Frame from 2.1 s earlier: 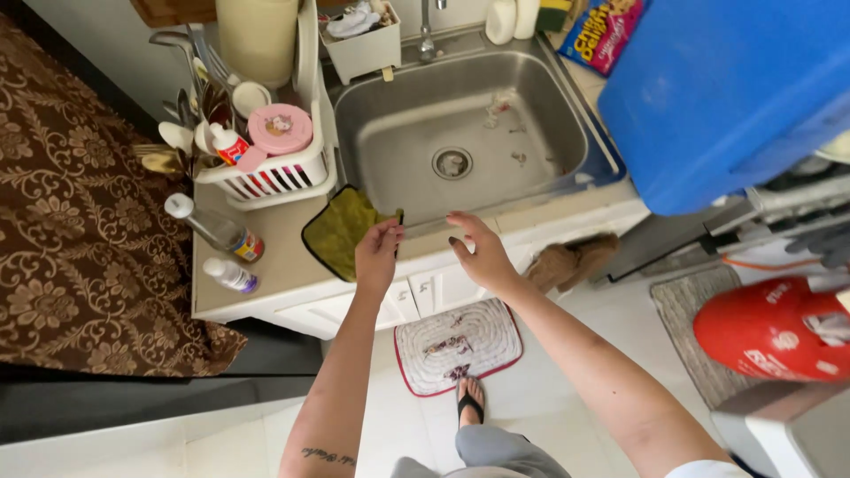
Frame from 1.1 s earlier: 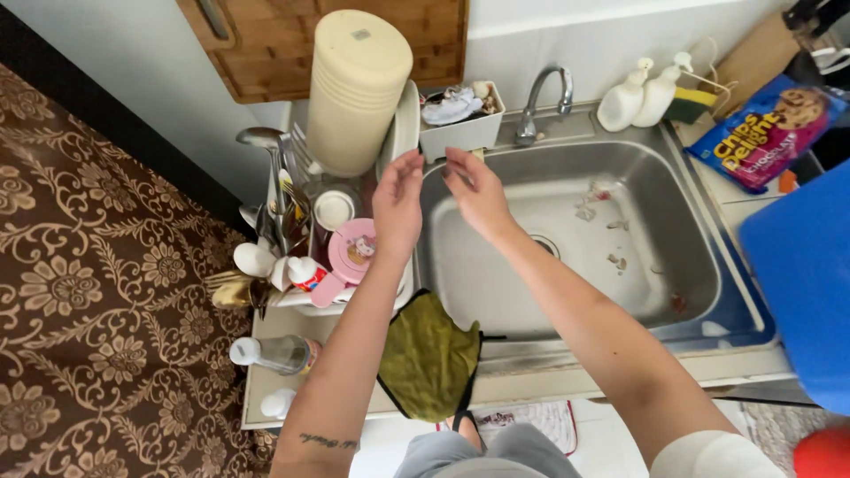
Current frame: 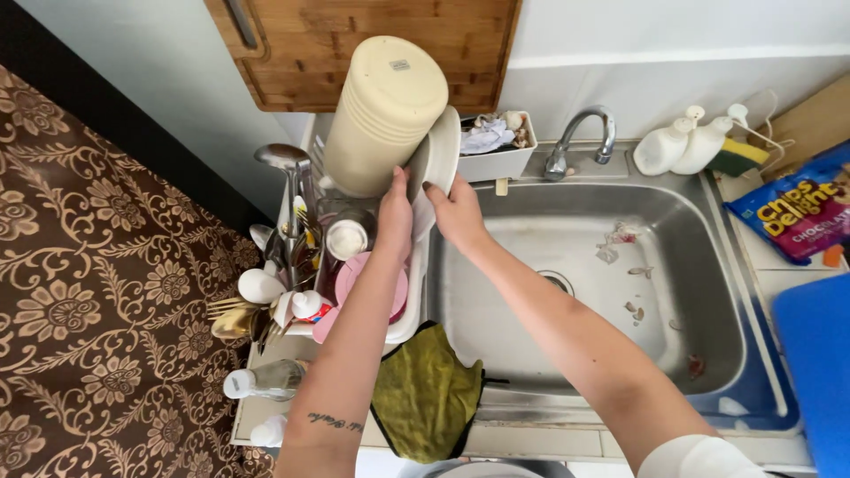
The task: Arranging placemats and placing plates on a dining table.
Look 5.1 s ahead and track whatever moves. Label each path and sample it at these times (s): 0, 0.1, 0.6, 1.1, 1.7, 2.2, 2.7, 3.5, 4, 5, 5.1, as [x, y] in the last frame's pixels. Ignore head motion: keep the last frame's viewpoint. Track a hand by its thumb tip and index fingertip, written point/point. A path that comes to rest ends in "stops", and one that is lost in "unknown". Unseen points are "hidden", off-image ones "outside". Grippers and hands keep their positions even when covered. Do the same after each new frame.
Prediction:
white round dinner plate: [436, 167] [439, 169] [467, 172] [499, 203] [505, 279] [497, 316] [457, 388] outside outside outside outside
left hand: [395, 171]/[414, 168] [397, 171]/[411, 169] [458, 194]/[434, 174] [496, 266]/[490, 223] [470, 287]/[465, 277] [443, 326]/[442, 310] [381, 408]/[390, 382] outside outside outside outside
right hand: [429, 185]/[427, 171] [439, 182]/[433, 170] [487, 180]/[475, 171] [512, 206]/[500, 203] [556, 247]/[563, 225] [571, 288]/[559, 258] [530, 370]/[523, 336] outside/[534, 470] outside outside outside

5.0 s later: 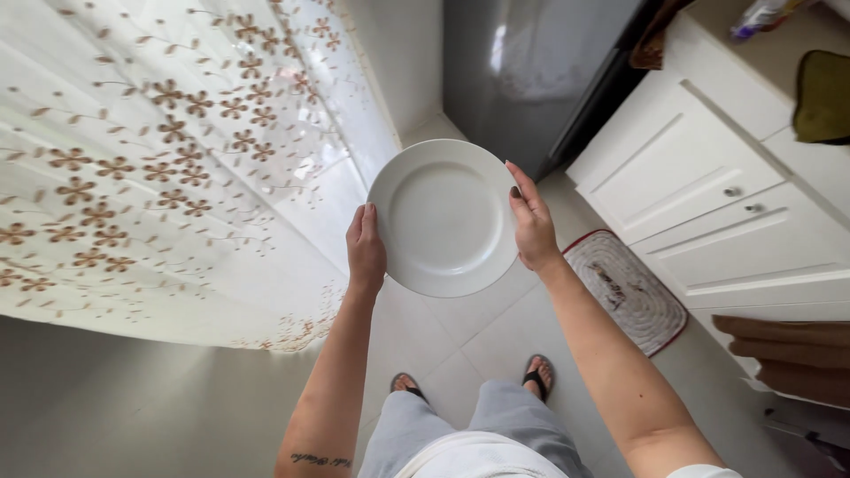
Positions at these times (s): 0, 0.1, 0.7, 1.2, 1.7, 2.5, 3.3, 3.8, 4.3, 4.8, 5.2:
white round dinner plate: [444, 218] [413, 219] [347, 231] [319, 226] [215, 247] outside outside outside outside outside outside
left hand: [367, 205]/[387, 207] [337, 207]/[358, 212] [269, 226]/[293, 229] [239, 227]/[265, 226] [120, 247]/[153, 248] outside outside outside outside outside outside
right hand: [512, 196]/[506, 165] [482, 197]/[477, 168] [410, 200]/[403, 174] [379, 192]/[369, 163] [282, 215]/[274, 185] outside outside outside outside outside outside

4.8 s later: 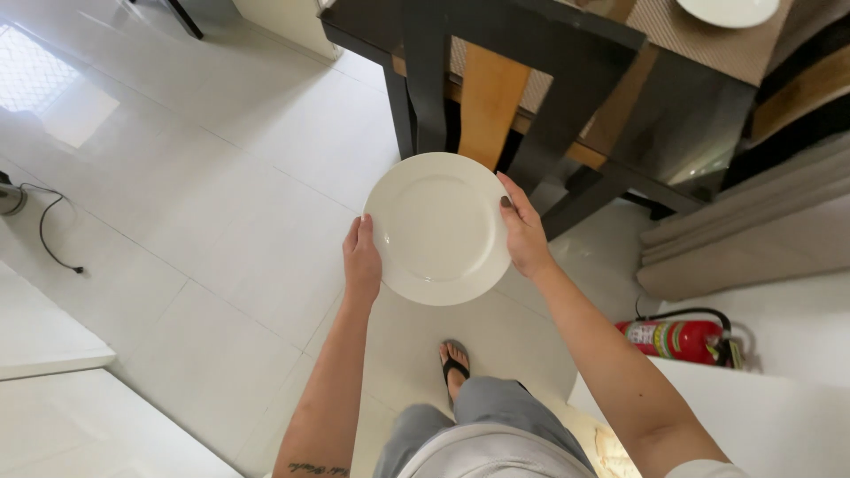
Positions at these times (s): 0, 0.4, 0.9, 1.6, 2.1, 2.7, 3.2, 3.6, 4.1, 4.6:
white round dinner plate: [437, 228] [370, 164] [272, 90] [290, 3] outside outside outside outside [506, 21] [522, 36]
left hand: [363, 216]/[369, 214] [303, 161]/[321, 165] [208, 74]/[234, 87] outside outside outside outside outside outside [532, 12]/[556, 11]
right hand: [502, 203]/[496, 177] [429, 138]/[423, 115] [336, 79]/[338, 58] [348, 1]/outside outside outside outside [480, 27]/[495, 31] [494, 59]/[520, 73] [510, 71]/[525, 81]

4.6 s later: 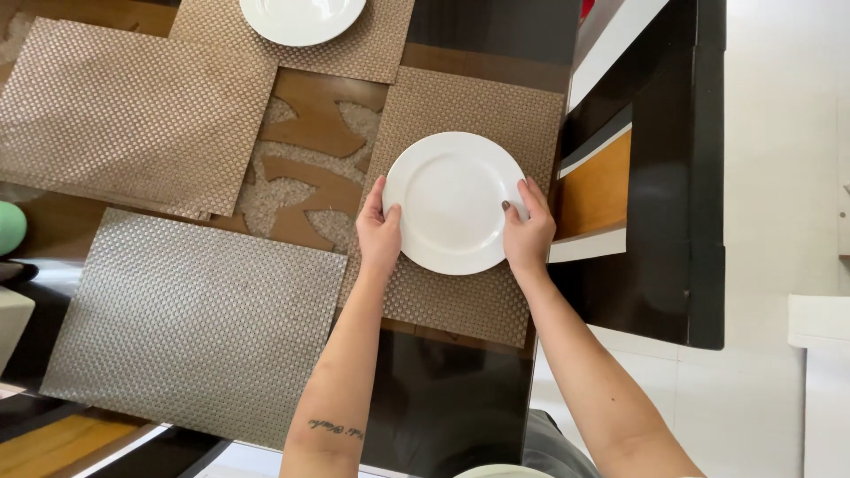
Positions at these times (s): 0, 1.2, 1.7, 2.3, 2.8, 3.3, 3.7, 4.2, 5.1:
left hand: [398, 206]/[383, 178] [404, 231]/[381, 199] [407, 234]/[383, 204] [409, 232]/[387, 203] [412, 234]/[390, 205] [413, 316]/[395, 291] [504, 377]/[517, 366] [707, 361]/[709, 355] outside
right hand: [508, 204]/[520, 181] [509, 233]/[511, 201] [505, 237]/[512, 207] [509, 232]/[515, 204] [497, 238]/[510, 205] [509, 316]/[509, 281] [588, 387]/[569, 373] [805, 388]/[779, 372] outside

